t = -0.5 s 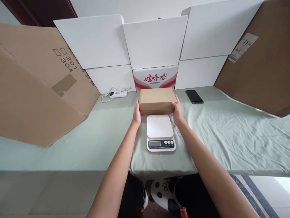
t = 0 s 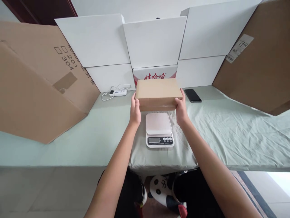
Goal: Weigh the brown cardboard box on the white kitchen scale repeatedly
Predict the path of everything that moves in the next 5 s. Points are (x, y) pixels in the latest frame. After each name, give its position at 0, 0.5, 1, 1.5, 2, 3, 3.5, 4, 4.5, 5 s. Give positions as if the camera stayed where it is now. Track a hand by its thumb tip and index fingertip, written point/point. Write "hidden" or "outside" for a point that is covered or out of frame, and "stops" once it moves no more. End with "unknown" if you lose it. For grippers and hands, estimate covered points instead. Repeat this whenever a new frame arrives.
small brown cardboard box: (158, 94) (161, 112) (162, 113) (162, 113) (162, 113) (163, 113) (162, 113) (158, 99) stops
left hand: (136, 98)/(136, 89) (134, 119)/(136, 107) (135, 120)/(133, 109) (137, 121)/(135, 109) (135, 120)/(133, 109) (132, 114)/(133, 105) (134, 111)/(135, 104) (134, 97)/(135, 90) (136, 96)/(137, 92) (136, 97)/(138, 93)
right hand: (174, 99)/(179, 88) (179, 119)/(184, 106) (180, 120)/(185, 107) (180, 121)/(186, 108) (182, 121)/(186, 107) (189, 115)/(187, 104) (185, 115)/(184, 104) (178, 100)/(179, 91) (171, 94)/(172, 89) (172, 97)/(173, 92)

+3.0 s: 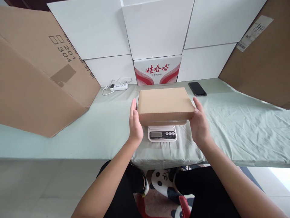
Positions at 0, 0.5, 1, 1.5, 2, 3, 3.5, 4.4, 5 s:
small brown cardboard box: (165, 107) (164, 107) (161, 92) (159, 92) (159, 94) (159, 93) (157, 92) (164, 107) (164, 108)
left hand: (133, 107)/(134, 98) (136, 105)/(137, 97) (136, 89)/(136, 83) (138, 89)/(138, 85) (138, 90)/(139, 86) (138, 91)/(140, 88) (131, 92)/(135, 86) (136, 112)/(137, 101) (105, 104)/(113, 97)
right hand: (194, 108)/(192, 97) (189, 108)/(189, 98) (182, 92)/(183, 83) (175, 87)/(176, 82) (176, 90)/(177, 85) (176, 89)/(177, 84) (181, 86)/(179, 79) (193, 107)/(188, 98) (213, 101)/(201, 94)

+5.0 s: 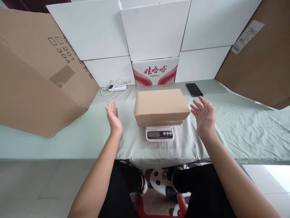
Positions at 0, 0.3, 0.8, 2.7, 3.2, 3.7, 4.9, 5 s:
small brown cardboard box: (162, 108) (162, 108) (162, 108) (157, 94) (157, 94) (157, 89) (161, 107) (162, 107)
left hand: (103, 105)/(112, 97) (120, 105)/(130, 98) (129, 106)/(137, 97) (136, 88)/(139, 86) (135, 89)/(142, 89) (132, 84)/(140, 83) (132, 109)/(137, 99) (133, 109)/(138, 99)
right hand: (208, 101)/(197, 95) (197, 103)/(187, 97) (190, 107)/(185, 99) (175, 88)/(174, 84) (176, 87)/(174, 84) (179, 83)/(175, 77) (190, 104)/(184, 95) (190, 104)/(184, 95)

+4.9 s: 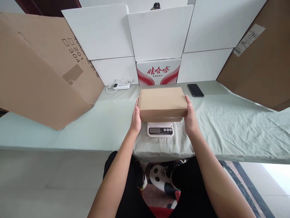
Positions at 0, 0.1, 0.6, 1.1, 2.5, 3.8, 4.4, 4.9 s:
small brown cardboard box: (163, 105) (163, 105) (163, 105) (163, 105) (163, 105) (161, 102) (161, 88) (160, 93)
left hand: (136, 105)/(140, 97) (136, 105)/(141, 97) (136, 105)/(141, 97) (133, 105)/(137, 96) (130, 107)/(135, 101) (134, 106)/(140, 103) (141, 88)/(141, 83) (143, 91)/(141, 86)
right hand: (190, 102)/(185, 95) (190, 102)/(185, 95) (189, 103)/(184, 94) (194, 104)/(191, 94) (192, 105)/(186, 98) (184, 101)/(183, 93) (180, 85)/(178, 79) (177, 89)/(176, 84)

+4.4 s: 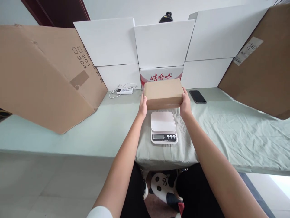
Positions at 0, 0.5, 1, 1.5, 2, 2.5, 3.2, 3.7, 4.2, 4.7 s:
small brown cardboard box: (164, 94) (163, 99) (163, 99) (163, 99) (163, 99) (163, 99) (163, 98) (166, 101) (168, 107) (169, 111)
left hand: (144, 94)/(144, 89) (146, 97)/(144, 92) (142, 98)/(142, 95) (138, 101)/(140, 99) (140, 100)/(143, 98) (142, 100)/(144, 97) (148, 100)/(147, 94) (148, 113)/(145, 100) (150, 117)/(147, 105) (149, 121)/(147, 108)
right hand: (183, 92)/(181, 86) (180, 96)/(179, 91) (186, 94)/(184, 91) (193, 94)/(188, 92) (189, 97)/(184, 95) (185, 97)/(182, 94) (181, 96)/(179, 92) (187, 108)/(189, 97) (188, 114)/(190, 103) (189, 118)/(189, 107)

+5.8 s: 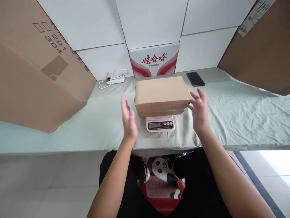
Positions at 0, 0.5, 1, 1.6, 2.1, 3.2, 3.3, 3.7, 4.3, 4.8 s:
left hand: (130, 109)/(124, 95) (112, 106)/(112, 96) (117, 106)/(120, 96) (121, 105)/(125, 96) (122, 106)/(124, 97) (125, 106)/(127, 97) (125, 106)/(128, 96) (126, 106)/(129, 97) (135, 107)/(135, 95) (136, 103)/(134, 91)
right hand: (197, 98)/(195, 88) (207, 95)/(197, 93) (207, 94)/(195, 94) (204, 94)/(193, 95) (202, 96)/(192, 96) (202, 95)/(192, 97) (200, 95)/(192, 98) (199, 96)/(192, 98) (192, 99)/(191, 89) (188, 96)/(188, 87)

